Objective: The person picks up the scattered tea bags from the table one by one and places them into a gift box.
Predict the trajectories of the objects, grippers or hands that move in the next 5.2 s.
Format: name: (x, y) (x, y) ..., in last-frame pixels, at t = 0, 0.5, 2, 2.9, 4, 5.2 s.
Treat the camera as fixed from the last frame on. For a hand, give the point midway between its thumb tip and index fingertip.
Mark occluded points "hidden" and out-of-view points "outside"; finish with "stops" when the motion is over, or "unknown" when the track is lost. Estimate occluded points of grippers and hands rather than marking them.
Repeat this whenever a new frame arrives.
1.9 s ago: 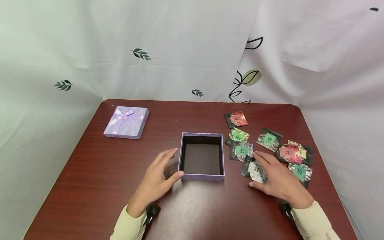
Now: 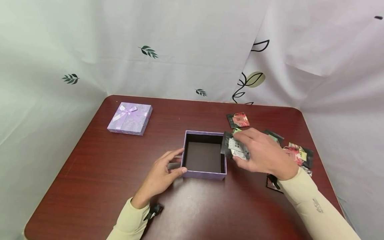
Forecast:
white and black tea bag: (235, 147) (207, 145) (190, 152) (196, 159) stops
right hand: (233, 147) (206, 146) (194, 159) (194, 154) (240, 149) (242, 153)

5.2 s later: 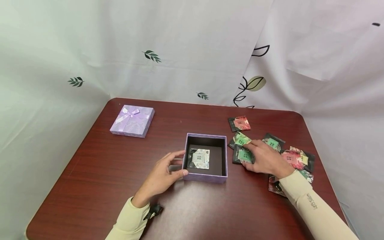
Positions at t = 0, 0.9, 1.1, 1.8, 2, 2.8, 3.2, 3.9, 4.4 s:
green and black tea bag: (243, 155) (241, 142) (230, 142) (202, 150) (199, 151) (195, 157) (195, 156) (199, 157) (199, 157)
right hand: (243, 156) (240, 143) (230, 144) (202, 151) (199, 152) (196, 157) (195, 158) (202, 146) (227, 135)

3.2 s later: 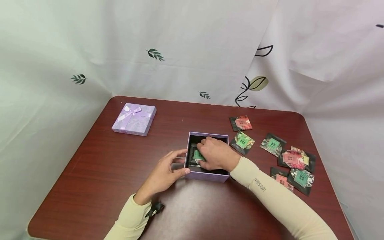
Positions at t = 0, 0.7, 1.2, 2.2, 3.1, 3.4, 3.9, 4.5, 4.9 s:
yellow-green tea bag: (242, 142) (242, 142) (242, 142) (241, 141) (240, 140) (240, 140) (240, 140) (241, 139) (242, 134)
right hand: (197, 157) (204, 145) (229, 135) (238, 141) (238, 140) (237, 141) (238, 141) (238, 140) (237, 135)

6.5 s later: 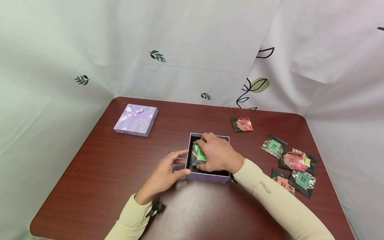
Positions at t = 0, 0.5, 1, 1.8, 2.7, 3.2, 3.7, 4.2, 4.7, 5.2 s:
red and black tea bag: (242, 125) (242, 125) (242, 125) (242, 125) (242, 125) (242, 125) (243, 127) (241, 127) (237, 126) (218, 141)
right hand: (194, 156) (193, 160) (191, 161) (209, 137) (239, 124) (239, 124) (240, 127) (239, 126) (233, 127) (213, 142)

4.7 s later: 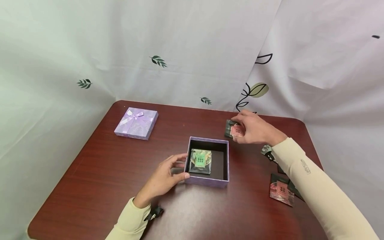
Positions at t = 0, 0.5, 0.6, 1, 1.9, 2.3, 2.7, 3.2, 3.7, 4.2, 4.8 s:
red and black tea bag: (235, 130) (215, 145) (208, 148) (199, 154) (194, 159) (194, 159) (195, 159) (202, 160) stops
right hand: (232, 130) (211, 145) (206, 149) (197, 154) (195, 160) (196, 162) (196, 163) (194, 155) (216, 148) (252, 144) (267, 147)

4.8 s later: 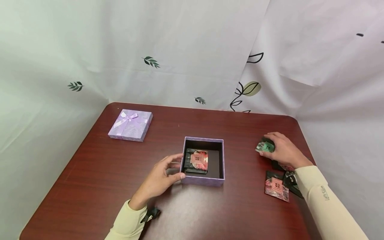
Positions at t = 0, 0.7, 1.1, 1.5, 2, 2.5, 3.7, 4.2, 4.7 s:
green and black tea bag: (265, 146) (266, 147) (267, 147) (263, 145) (257, 144) (244, 143) (198, 155) (192, 159) (192, 160)
right hand: (262, 145) (265, 148) (266, 148) (262, 146) (255, 144) (242, 143) (196, 156) (192, 163) (191, 164)

